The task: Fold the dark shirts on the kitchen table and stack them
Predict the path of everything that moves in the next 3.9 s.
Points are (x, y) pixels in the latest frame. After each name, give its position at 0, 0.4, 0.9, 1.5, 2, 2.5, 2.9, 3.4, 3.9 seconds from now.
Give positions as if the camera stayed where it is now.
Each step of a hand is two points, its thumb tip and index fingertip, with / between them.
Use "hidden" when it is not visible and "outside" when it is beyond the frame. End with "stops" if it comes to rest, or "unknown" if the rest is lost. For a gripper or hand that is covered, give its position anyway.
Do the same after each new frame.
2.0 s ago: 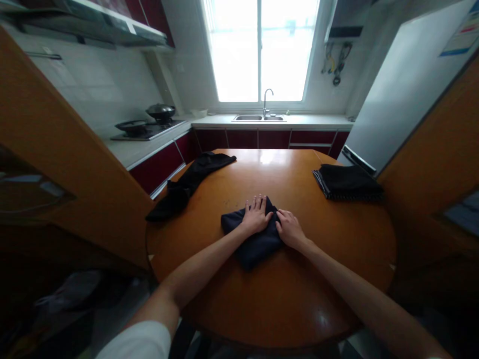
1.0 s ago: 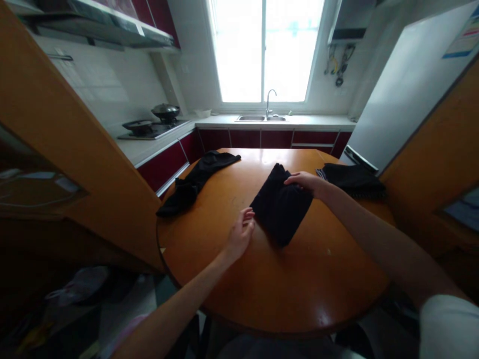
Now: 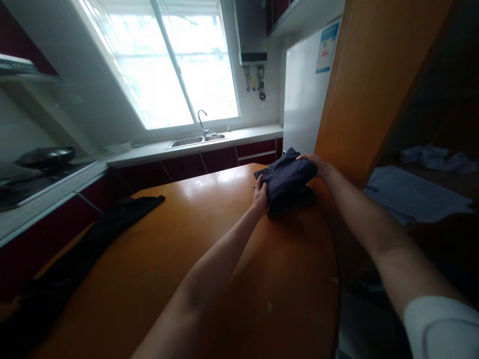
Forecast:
folded navy shirt: (287, 177) (285, 180) (283, 186) (281, 183) (281, 188) stops
black polo shirt with striped sleeve: (79, 254) (79, 254) (79, 254) (79, 254) (79, 254) (79, 254) (79, 254) (92, 255) (95, 253)
left hand: (265, 183)/(261, 177) (265, 180)/(263, 176) (270, 180)/(266, 177) (253, 183)/(251, 181) (204, 234)/(209, 229) (200, 252)/(204, 240) (200, 252)/(204, 242) (75, 277)/(66, 275) (67, 284)/(59, 278)
right hand: (295, 159)/(296, 162) (292, 169)/(292, 172) (279, 170)/(280, 163) (288, 177)/(288, 174) (260, 213)/(253, 206) (208, 250)/(210, 237) (213, 248)/(213, 238) stops

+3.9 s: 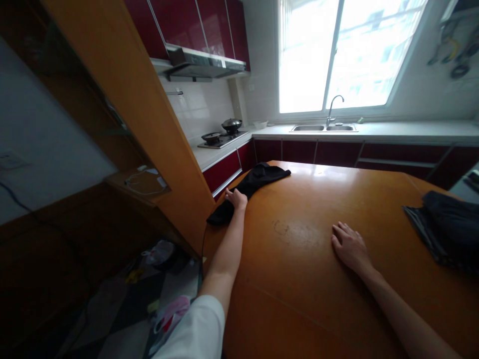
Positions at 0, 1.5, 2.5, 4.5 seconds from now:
black polo shirt with striped sleeve: (248, 185) (270, 202) (258, 205) (307, 279)
left hand: (241, 196)/(238, 191) (253, 182)/(255, 177) (240, 208)/(246, 204) unknown
right hand: (334, 236)/(333, 227) (343, 230)/(338, 223) (289, 214)/(285, 211) (341, 234)/(345, 233)

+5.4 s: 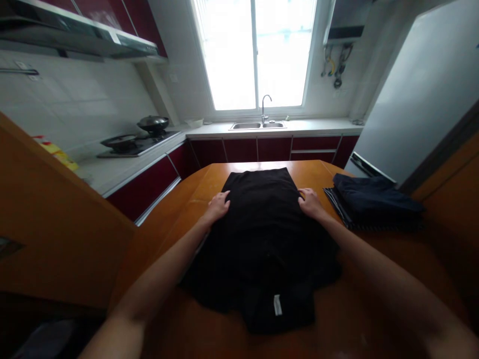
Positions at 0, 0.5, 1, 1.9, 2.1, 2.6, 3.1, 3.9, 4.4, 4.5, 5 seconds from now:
black polo shirt with striped sleeve: (263, 239) (264, 232) (268, 234) (272, 277) (271, 272) (268, 267) (268, 265) (271, 272) (273, 287) (271, 283) (271, 278)
left hand: (228, 200)/(229, 192) (194, 250)/(187, 251) (183, 249)/(180, 244) outside (223, 276)/(228, 270) (220, 254)/(224, 250) (221, 254)/(224, 249) outside (232, 207)/(228, 210) (235, 201)/(230, 206) (246, 186)/(245, 187)
right hand: (301, 197)/(298, 190) (329, 231)/(330, 223) (351, 237)/(354, 233) (358, 352)/(357, 356) (350, 266)/(349, 252) (365, 294)/(358, 278) (380, 283)/(368, 251) outside (299, 238)/(293, 238) (291, 228)/(286, 229) (289, 221)/(285, 222)

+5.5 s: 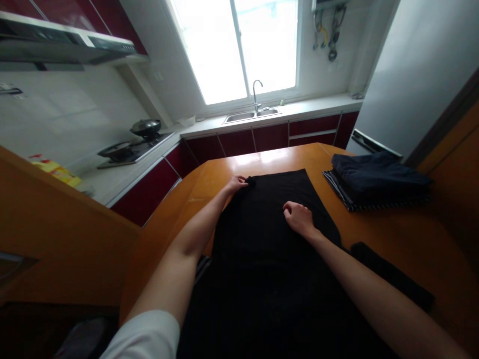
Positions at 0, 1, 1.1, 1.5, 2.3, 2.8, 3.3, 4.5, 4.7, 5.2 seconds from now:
black polo shirt with striped sleeve: (273, 264) (277, 269) (277, 269) (280, 273) (274, 267) (276, 268) (275, 257) (274, 260) stops
left hand: (251, 185)/(246, 181) (211, 210)/(208, 211) (203, 229)/(197, 231) (191, 273)/(187, 276) (238, 232)/(227, 220) (243, 202)/(239, 194) (251, 187)/(248, 180) (265, 221)/(264, 206) (242, 214)/(237, 203) (266, 249)/(264, 230)
right hand: (287, 210)/(284, 210) (287, 210)/(284, 211) (288, 210)/(284, 211) (289, 212)/(286, 211) (296, 207)/(304, 196) (293, 197)/(296, 187) (279, 184)/(282, 176) (284, 213)/(281, 200) (307, 206)/(305, 194) (318, 242)/(316, 223)

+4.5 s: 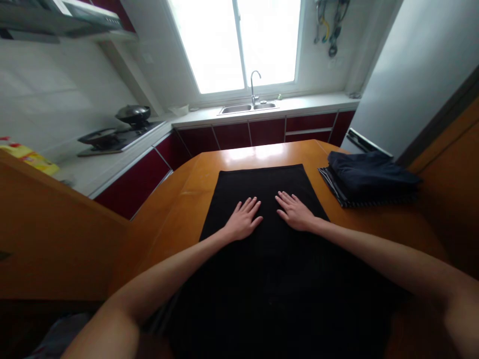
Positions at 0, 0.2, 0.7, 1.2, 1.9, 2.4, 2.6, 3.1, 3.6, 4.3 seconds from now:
black polo shirt with striped sleeve: (267, 254) (266, 252) (265, 254) (265, 261) (272, 283) (272, 283) (272, 283) (272, 283) (273, 263) (278, 266)
left hand: (260, 216)/(259, 201) (236, 209)/(231, 197) (260, 244)/(259, 225) (260, 243)/(257, 224) (248, 254)/(247, 234) outside/(267, 337) outside outside (161, 320)/(149, 307) (205, 283)/(209, 270)
right hand: (279, 208)/(276, 195) (302, 202)/(300, 190) (311, 237)/(310, 219) (359, 249)/(359, 246) (319, 266)/(320, 241) outside/(296, 334) outside outside/(284, 347) (281, 319)/(268, 286) (221, 262)/(219, 251)

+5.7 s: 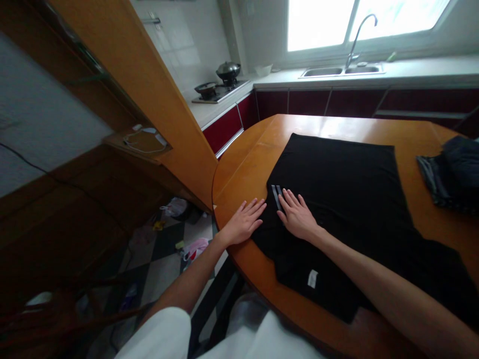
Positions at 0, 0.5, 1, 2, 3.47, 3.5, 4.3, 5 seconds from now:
left hand: (262, 222)/(268, 206) (275, 210)/(278, 193) (263, 184)/(263, 175) (253, 229)/(262, 212) (253, 237)/(255, 224) (253, 237)/(256, 224) (253, 237)/(256, 226) (261, 215)/(268, 200)
right hand: (279, 212)/(278, 197) (278, 212)/(279, 195) (278, 212)/(280, 195) (279, 212)/(280, 196) (295, 206)/(290, 190) (295, 205)/(290, 190) (296, 207)/(288, 200) (282, 211)/(282, 195)

